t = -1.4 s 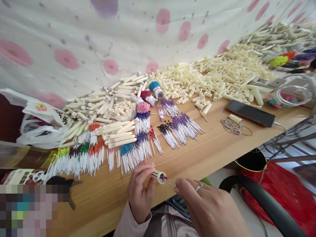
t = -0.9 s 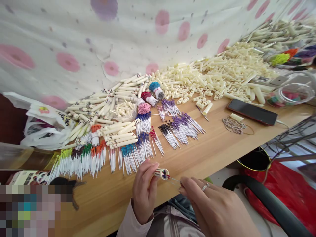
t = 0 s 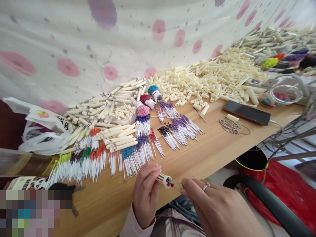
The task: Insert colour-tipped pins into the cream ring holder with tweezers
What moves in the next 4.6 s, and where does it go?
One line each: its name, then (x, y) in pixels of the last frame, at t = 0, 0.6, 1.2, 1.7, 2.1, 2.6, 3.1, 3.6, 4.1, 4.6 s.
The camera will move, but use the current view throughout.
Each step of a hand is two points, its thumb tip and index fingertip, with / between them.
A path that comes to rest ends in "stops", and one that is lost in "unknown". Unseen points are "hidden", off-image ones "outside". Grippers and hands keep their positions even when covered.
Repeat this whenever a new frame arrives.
left hand: (155, 179)/(160, 172) (159, 180)/(163, 171) (159, 181)/(164, 170) (156, 180)/(158, 173) (156, 180)/(156, 176) (157, 181)/(156, 176) (158, 180)/(163, 170) (158, 180)/(161, 171) (159, 181)/(164, 171) (160, 182)/(165, 172)
right hand: (204, 196)/(189, 201) (207, 194)/(190, 197) (213, 189)/(199, 199) (191, 194)/(192, 211) (185, 196)/(188, 214) (183, 193)/(189, 208) (204, 202)/(191, 211) (197, 196)/(193, 213) (206, 200)/(194, 212) (206, 204)/(195, 215)

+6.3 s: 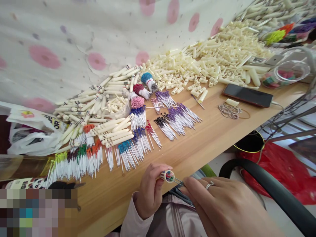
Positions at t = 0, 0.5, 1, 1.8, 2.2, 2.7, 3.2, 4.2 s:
cream slotted tube holder: (167, 176) (167, 179) (168, 179) (169, 182) (169, 182) (170, 182) (169, 183) (168, 188)
metal tweezers: (181, 183) (177, 185) (178, 186) (181, 190) (182, 189) (182, 189) (184, 190) (182, 196)
left hand: (162, 181)/(169, 169) (160, 183)/(169, 172) (162, 184)/(171, 172) (164, 186)/(172, 171) (164, 186)/(172, 171) (165, 187)/(172, 171) (164, 186)/(172, 171) (157, 187)/(167, 182)
right hand: (202, 189)/(194, 204) (200, 198)/(193, 208) (200, 193)/(191, 205) (199, 196)/(198, 217) (200, 193)/(197, 213) (201, 195)/(201, 217) (206, 196)/(201, 215) (195, 202)/(196, 219)

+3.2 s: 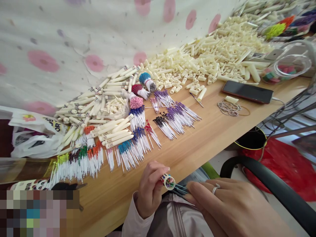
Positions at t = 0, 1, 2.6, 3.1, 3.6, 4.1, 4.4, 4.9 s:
cream slotted tube holder: (168, 182) (167, 187) (163, 188) (164, 182) (164, 177) stops
metal tweezers: (182, 189) (180, 194) hidden (179, 191) (177, 187) (175, 183) (173, 181) (175, 180)
left hand: (163, 185)/(170, 170) (156, 186)/(166, 181) (154, 189)/(161, 176) (155, 185)/(165, 174) (157, 179)/(161, 170) (158, 180)/(160, 171) (160, 180)/(161, 172) (155, 183)/(166, 173)
right hand: (204, 195)/(199, 213) (193, 200)/(195, 218) unknown

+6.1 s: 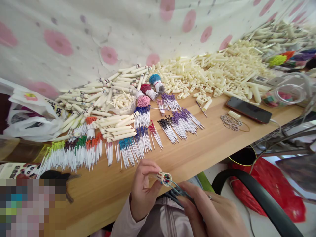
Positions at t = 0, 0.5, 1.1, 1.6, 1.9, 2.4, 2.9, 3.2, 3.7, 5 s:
cream slotted tube holder: (164, 178) (168, 179) (168, 176) (168, 174) (167, 175) (169, 177) (169, 176) (169, 175) (167, 174) (170, 181)
metal tweezers: (181, 191) (180, 187) (181, 183) (180, 182) (180, 183) (181, 183) (180, 182) (180, 182) (182, 182) (185, 183)
left hand: (162, 177)/(160, 174) (166, 181)/(166, 173) (167, 180)/(168, 172) (167, 179)/(168, 170) (166, 180)/(166, 171) (166, 180)/(169, 171) (165, 178)/(166, 171) (166, 178)/(167, 171) (164, 177)/(165, 171) (160, 181)/(169, 172)
right hand: (182, 195)/(176, 189) (183, 191)/(177, 192) (190, 191)/(184, 194) (189, 190)/(181, 194) (187, 191)/(180, 192) (189, 192)/(180, 189) (190, 194)/(181, 191) (190, 192)/(182, 193) (191, 191)/(183, 190) (208, 192)/(190, 193)

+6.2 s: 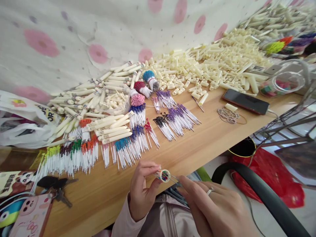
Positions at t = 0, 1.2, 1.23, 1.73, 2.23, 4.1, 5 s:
cream slotted tube holder: (163, 175) (163, 177) (163, 177) (160, 179) (161, 181) (185, 161) (180, 163)
metal tweezers: (175, 179) (172, 181) (172, 181) (180, 182) (168, 190) (183, 144) (183, 145)
left hand: (160, 177)/(159, 171) (160, 177)/(158, 173) (160, 177)/(158, 173) (157, 176)/(155, 175) (160, 178)/(156, 176) (72, 144)/(68, 152) unknown
right hand: (190, 189)/(178, 184) (184, 192)/(174, 192) (185, 192)/(175, 192) (186, 190)/(180, 183) (181, 199)/(168, 192) (167, 144)/(173, 158) (166, 144)/(171, 158)

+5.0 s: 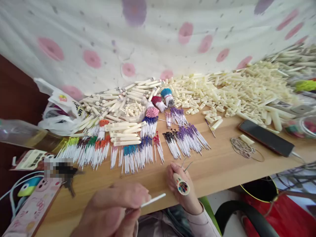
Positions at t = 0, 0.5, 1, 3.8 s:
cream slotted tube holder: (181, 184) (175, 186) (173, 187) hidden

